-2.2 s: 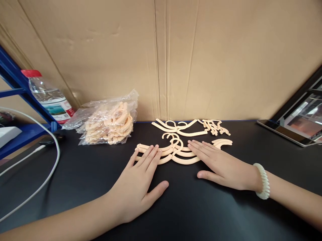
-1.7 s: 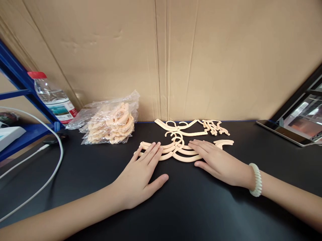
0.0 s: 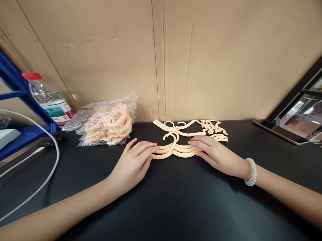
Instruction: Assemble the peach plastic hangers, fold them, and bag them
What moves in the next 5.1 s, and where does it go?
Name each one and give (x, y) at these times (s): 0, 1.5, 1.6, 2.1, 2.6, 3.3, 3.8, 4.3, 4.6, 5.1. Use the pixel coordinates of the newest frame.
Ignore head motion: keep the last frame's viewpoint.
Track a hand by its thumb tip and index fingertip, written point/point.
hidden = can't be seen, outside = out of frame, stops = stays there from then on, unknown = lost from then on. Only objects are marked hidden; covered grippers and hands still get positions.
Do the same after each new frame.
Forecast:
peach plastic hanger body: (177, 132) (177, 132) (177, 132) (177, 132) (177, 132) (177, 132) (177, 132) (176, 129) (178, 118) (170, 139)
peach hanger end piece: hidden hidden hidden hidden hidden (223, 117) (196, 120) (184, 120) (195, 111) (192, 138)
left hand: (150, 156)/(159, 150) (152, 161)/(161, 160) (152, 161)/(162, 161) (152, 162)/(160, 164) (152, 162)/(160, 165) (153, 163)/(160, 166) (153, 164)/(159, 168) (152, 164)/(159, 168) (148, 158)/(157, 150) (154, 156)/(156, 141)
right hand: (197, 152)/(188, 144) (215, 129)/(213, 130) (215, 129)/(212, 130) (222, 124)/(219, 125) (220, 130)/(215, 129) (225, 114)/(222, 116) (199, 132)/(192, 125) (196, 131)/(186, 122) (207, 125)/(200, 114) (206, 149)/(195, 145)

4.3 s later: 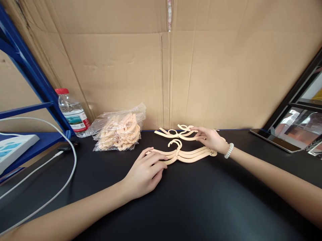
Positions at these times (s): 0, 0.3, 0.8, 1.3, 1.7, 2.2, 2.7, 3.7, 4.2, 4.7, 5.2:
peach plastic hanger body: (180, 136) (183, 127) (178, 143) (169, 145) (169, 152) (172, 153) (171, 153) (176, 153) (172, 152) stops
peach hanger end piece: (187, 128) (197, 121) (195, 144) (202, 144) (210, 140) (206, 136) (217, 131) (209, 145) (210, 141) (216, 135) (215, 140)
left hand: (161, 166)/(167, 170) (159, 160)/(166, 153) (164, 159)/(165, 146) (164, 161)/(165, 164) (165, 163)/(160, 173) stops
right hand: (198, 138)/(189, 130) (208, 133)/(201, 124) (207, 153)/(198, 149) (223, 142)/(217, 141) (218, 141)/(216, 139) (215, 142)/(219, 149) (214, 145)/(210, 145) (210, 152)/(212, 157) (210, 151)/(212, 155) (214, 142)/(213, 145) (212, 149)/(215, 156)

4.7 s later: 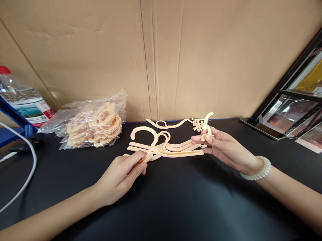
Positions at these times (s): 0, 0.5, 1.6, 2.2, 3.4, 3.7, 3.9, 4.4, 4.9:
peach plastic hanger body: (152, 150) (152, 149) (153, 147) (156, 146) (166, 153) (166, 153) (167, 152) (169, 152) (168, 149)
peach hanger end piece: (206, 127) (205, 132) (209, 130) (217, 130) (211, 146) (222, 153) (222, 151) (215, 140) (214, 139)
left hand: (145, 162)/(144, 173) (145, 162)/(143, 172) (145, 160)/(145, 169) (144, 162)/(146, 158) (142, 159)/(146, 160) (146, 167)/(153, 151) (147, 171)/(153, 148) (134, 157)/(149, 147) (137, 154)/(146, 143)
right hand: (204, 135)/(203, 138) (202, 143)/(204, 150) (198, 143)/(194, 144) (213, 131)/(214, 134) (202, 141)/(197, 135) (187, 163)/(183, 142) (189, 157)/(183, 142) (193, 153)/(184, 142) (191, 150)/(183, 140)

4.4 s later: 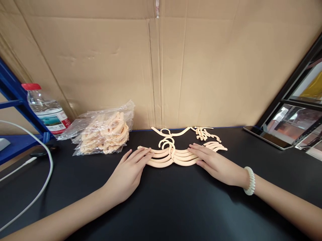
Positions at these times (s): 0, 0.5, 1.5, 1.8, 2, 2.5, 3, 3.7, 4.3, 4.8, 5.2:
peach plastic hanger body: (171, 135) (171, 135) (171, 135) (171, 135) (171, 135) (171, 135) (171, 135) (171, 135) (170, 134) (166, 123) (162, 131)
left hand: (140, 164)/(154, 154) (143, 161)/(151, 151) (144, 167)/(154, 153) (144, 167)/(154, 156) (145, 168)/(154, 158) (144, 167)/(154, 159) (143, 166)/(152, 159) (158, 136)/(163, 139) (167, 138)/(169, 133) (163, 124)/(163, 126) (157, 129)/(161, 134)
right hand: (197, 161)/(187, 150) (195, 159)/(187, 148) (215, 132)/(211, 132) (219, 130)/(217, 132) (220, 129)/(217, 131) (218, 133)/(215, 134) (216, 133)/(213, 135) (217, 134)/(212, 137) (225, 131)/(220, 132) stops

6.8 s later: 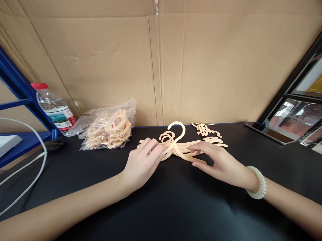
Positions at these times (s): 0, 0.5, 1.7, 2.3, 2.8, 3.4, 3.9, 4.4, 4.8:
peach plastic hanger body: (175, 143) (171, 145) (165, 149) (160, 143) (162, 146) (163, 149) (164, 149) (159, 142) (158, 142)
peach hanger end piece: hidden hidden (217, 132) (208, 140) (205, 144) (204, 145) (204, 142) (210, 135) (215, 137)
left hand: (161, 151)/(162, 153) (161, 154)/(162, 155) (154, 158)/(154, 157) (153, 155)/(152, 154) (154, 156)/(153, 154) (155, 157)/(154, 156) (155, 158)/(155, 158) (154, 156)/(154, 153) (154, 155)/(153, 152)
right hand: (194, 162)/(188, 154) (212, 132)/(209, 135) (206, 145)/(210, 146) (202, 152)/(203, 150) (201, 153)/(203, 156) (202, 153)/(204, 155) (199, 154)/(204, 155) (200, 149)/(200, 148) (209, 137)/(208, 139)

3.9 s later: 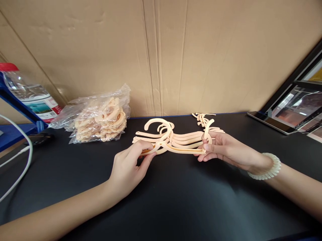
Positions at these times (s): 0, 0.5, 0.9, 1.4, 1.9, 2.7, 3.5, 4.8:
peach plastic hanger body: (170, 145) (170, 145) (170, 145) (170, 145) (170, 145) (172, 138) stops
peach plastic hanger body: (162, 142) (157, 135) (156, 135) (169, 149) (171, 146) (173, 140) stops
peach hanger end piece: (207, 133) (215, 126) (220, 128) (218, 148) (218, 138) (225, 139) stops
left hand: (152, 152)/(152, 152) (151, 149)/(150, 147) (151, 148)/(149, 146) (154, 158)/(158, 158) (151, 155)/(160, 153) (160, 164)/(162, 147) (159, 165)/(163, 146) (160, 171)/(170, 162)
right hand: (201, 147)/(207, 147) (203, 142)/(202, 140) (214, 129)/(212, 131) (220, 142)/(222, 143) (223, 135)/(228, 139) (196, 149)/(190, 132) (196, 147)/(189, 129) (196, 159)/(183, 149)

